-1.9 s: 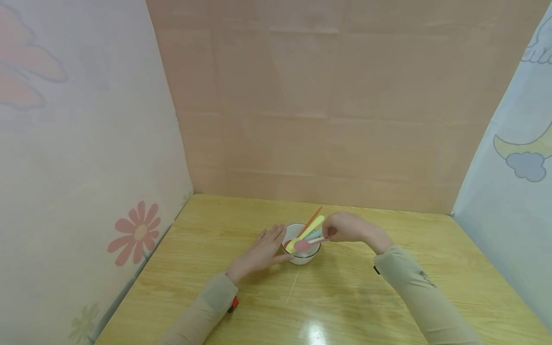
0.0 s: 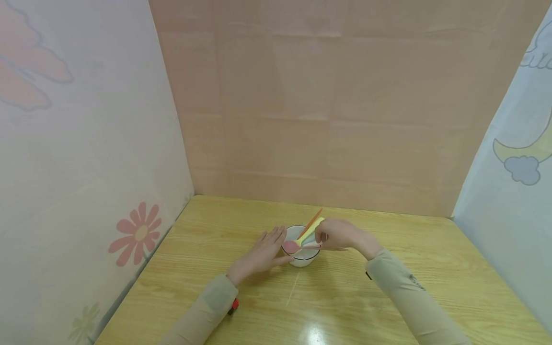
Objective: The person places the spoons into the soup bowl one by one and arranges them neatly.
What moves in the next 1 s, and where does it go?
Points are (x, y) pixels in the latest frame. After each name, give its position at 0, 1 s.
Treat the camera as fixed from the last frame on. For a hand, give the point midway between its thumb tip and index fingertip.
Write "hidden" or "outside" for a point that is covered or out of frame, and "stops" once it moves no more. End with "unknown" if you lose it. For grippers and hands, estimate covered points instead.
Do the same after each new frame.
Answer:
right hand: (327, 248) (351, 247)

